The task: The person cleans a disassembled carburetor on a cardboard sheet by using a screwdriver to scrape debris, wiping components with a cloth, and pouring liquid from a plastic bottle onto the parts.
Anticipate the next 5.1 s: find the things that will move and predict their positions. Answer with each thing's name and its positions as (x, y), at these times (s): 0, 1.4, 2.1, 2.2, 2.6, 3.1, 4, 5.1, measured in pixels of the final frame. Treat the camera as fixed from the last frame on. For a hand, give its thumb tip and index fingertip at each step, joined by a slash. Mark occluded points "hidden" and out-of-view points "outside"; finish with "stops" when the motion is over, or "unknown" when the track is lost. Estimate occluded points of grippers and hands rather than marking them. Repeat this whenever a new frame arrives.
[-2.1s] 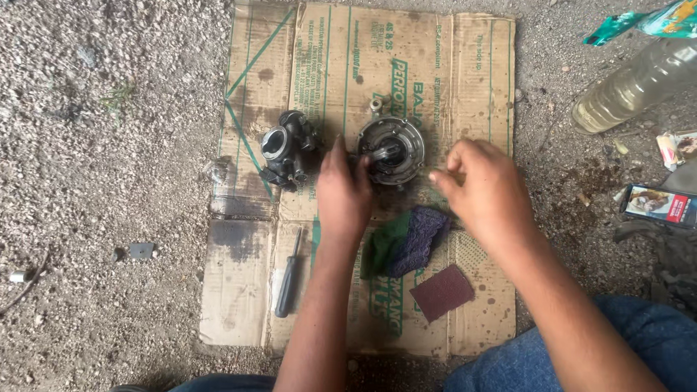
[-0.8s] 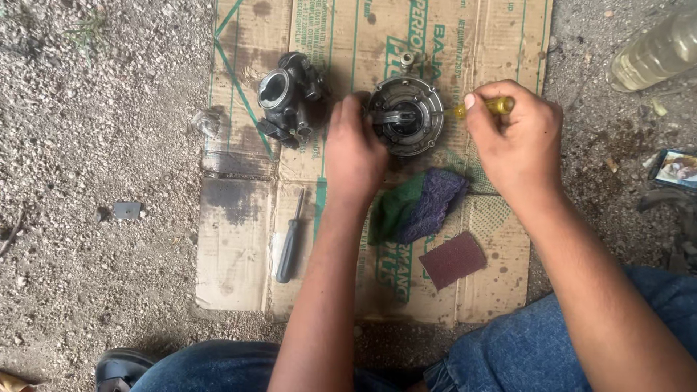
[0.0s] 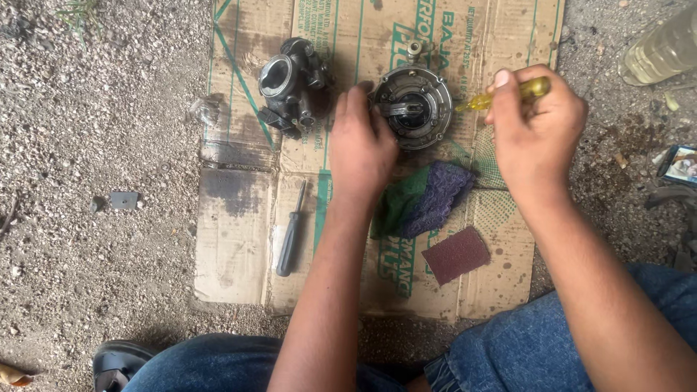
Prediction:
yellow-handled screwdriver: (492, 98) (628, 75) (539, 76) (530, 79) (503, 95) (468, 115) (476, 114) (484, 105)
round metal carburetor housing: (413, 108) (408, 111) (408, 111) (408, 111) (419, 99) (411, 98) (419, 103) (429, 93)
left hand: (375, 109)/(366, 86) (380, 113)/(333, 116) (382, 164)/(319, 93) (430, 165)/(339, 75) (436, 138)/(364, 52) (425, 141)/(357, 57) (416, 151)/(370, 56) (430, 137)/(394, 62)
right hand: (508, 76)/(501, 100) outside/(659, 73) (536, 66)/(533, 69) (528, 69)/(526, 66) (491, 99)/(493, 91) (462, 113)/(458, 108) (478, 112)/(472, 113) (494, 90)/(486, 85)

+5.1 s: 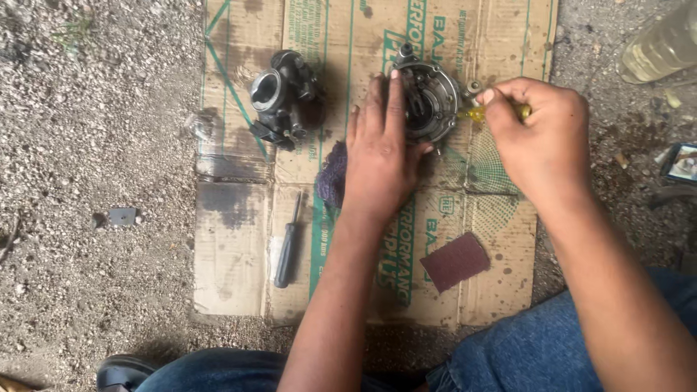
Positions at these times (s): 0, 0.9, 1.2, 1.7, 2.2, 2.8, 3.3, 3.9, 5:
yellow-handled screwdriver: (482, 113) (482, 101) (520, 94) (500, 157) (527, 116) (425, 155) (455, 153) (440, 154) (445, 150)
round metal carburetor housing: (425, 103) (423, 105) (420, 121) (420, 121) (420, 121) (415, 121) (440, 116) (424, 120) (424, 120)
green and purple cloth: (343, 185) (343, 185) (343, 185) (446, 207) (401, 222) (395, 217) stops
left hand: (429, 146)/(389, 73) (426, 154)/(369, 58) (437, 129)/(363, 89) (426, 201)/(421, 190) (394, 181)/(363, 151) (416, 166)/(363, 88) (394, 169)/(383, 110) (377, 129)/(383, 105) (375, 131)/(387, 108)
right hand: (491, 97)/(484, 93) (484, 93)/(475, 92) (538, 73)/(521, 80) (498, 144)/(497, 159) (553, 103)/(543, 96) (428, 164)/(422, 142) (450, 160)/(447, 148) (437, 151)/(441, 147) (447, 146)/(446, 146)

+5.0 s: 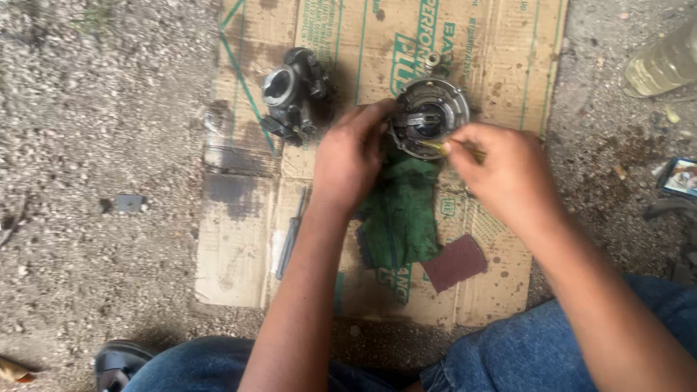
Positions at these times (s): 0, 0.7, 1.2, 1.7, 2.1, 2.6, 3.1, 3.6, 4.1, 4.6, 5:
yellow-handled screwdriver: (449, 148) (457, 146) (447, 144) (461, 153) (469, 162) (459, 158) (472, 153) (467, 155) (463, 154) (439, 152) (435, 157)
right hand: (451, 144)/(450, 144) (459, 144)/(456, 142) (451, 144)/(449, 146) (466, 152)/(462, 152) (468, 159)/(466, 155) (463, 161)/(460, 157) (476, 153)/(477, 148) (470, 156)/(469, 147) (466, 152)/(466, 142) (446, 157)/(443, 140) (445, 163)/(434, 143)

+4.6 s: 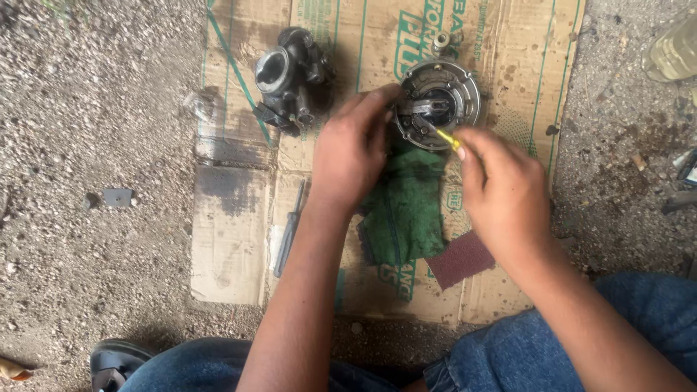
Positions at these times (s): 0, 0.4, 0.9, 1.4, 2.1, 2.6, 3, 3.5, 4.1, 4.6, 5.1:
yellow-handled screwdriver: (456, 145) (452, 150) (492, 150) (529, 181) (512, 121) (475, 141) (489, 139) (468, 149) (490, 134) (465, 132) (484, 134)
green and purple cloth: (403, 209) (403, 209) (403, 209) (440, 192) (418, 207) stops
left hand: (385, 116)/(397, 87) (386, 116)/(398, 88) (384, 111)/(368, 69) (426, 202)/(433, 176) (409, 129)/(376, 57) (413, 146)/(390, 80) (415, 145)/(393, 82) (414, 143)/(391, 83) (415, 142)/(395, 82) (415, 146)/(396, 85) (425, 146)/(392, 113)
right hand: (463, 149)/(461, 131) (462, 156)/(451, 135) (497, 164)/(488, 144) (541, 185)/(525, 179) (523, 124)/(504, 116) (470, 144)/(463, 143) (490, 144)/(482, 138) (470, 161)/(472, 160) (489, 143)/(483, 136) (470, 142)/(466, 139) (489, 139)/(484, 139)

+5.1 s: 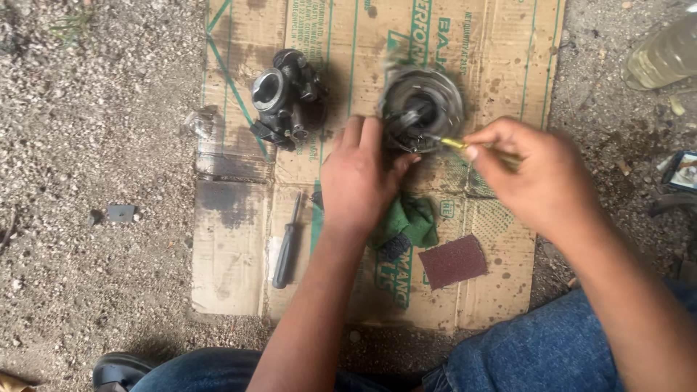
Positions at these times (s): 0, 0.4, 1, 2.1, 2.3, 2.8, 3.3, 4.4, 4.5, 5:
yellow-handled screwdriver: (469, 147) (465, 153) (452, 159) (454, 157) (447, 159) (454, 152) (462, 150) (511, 127) (481, 135) (440, 150)
round metal carburetor housing: (421, 110) (413, 108) (411, 109) (412, 106) (412, 107) (412, 107) (413, 109) (407, 109) (407, 109) (429, 100)
left hand: (415, 160)/(382, 130) (414, 159)/(382, 138) (413, 156)/(391, 142) (411, 155)/(391, 141) (411, 156)/(390, 143) (410, 156)/(390, 141) (411, 157)/(384, 125) (377, 175)/(348, 153) (379, 160)/(335, 73) (423, 167)/(366, 87)
right hand: (474, 152)/(470, 152) (463, 156)/(463, 151) (452, 161)/(455, 170) (452, 162)/(456, 168) (448, 162)/(452, 163) (451, 154)/(453, 159) (459, 150)/(457, 155) (514, 136)/(505, 126) (489, 142)/(479, 133) (437, 153)/(429, 139)

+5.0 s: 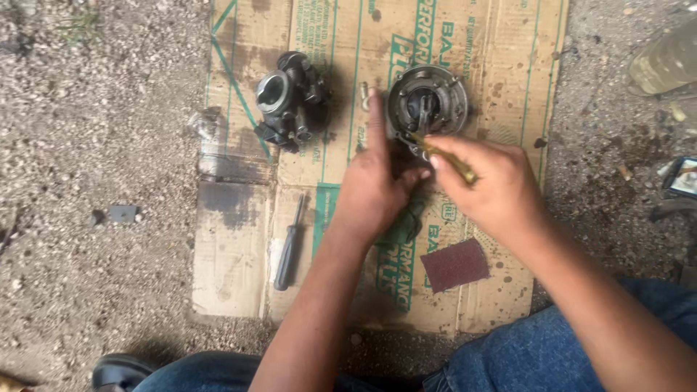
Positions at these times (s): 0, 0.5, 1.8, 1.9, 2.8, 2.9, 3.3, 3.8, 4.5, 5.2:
yellow-handled screwdriver: (439, 155) (430, 153) (486, 200) (485, 200) (461, 218) stops
green and purple cloth: (400, 223) (400, 223) (434, 207) (447, 231) (391, 227) stops
clear plastic bottle: (667, 62) (667, 62) (667, 62) (667, 62) (672, 57) (678, 51) outside (644, 11) (580, 16) (559, 22)
left hand: (422, 172)/(366, 94) (418, 168)/(360, 94) (431, 226)/(440, 203) (441, 226)/(448, 214) (390, 155)/(371, 100) (394, 153)/(374, 95) (398, 150)/(379, 96) (393, 153)/(373, 101) stops
right hand: (435, 158)/(427, 145) (430, 156)/(424, 134) (496, 206)/(480, 200) (498, 204)/(482, 198) outside/(632, 23) outside/(641, 36) outside (611, 33)/(695, 6) (532, 68)/(642, 14) (524, 67)/outside

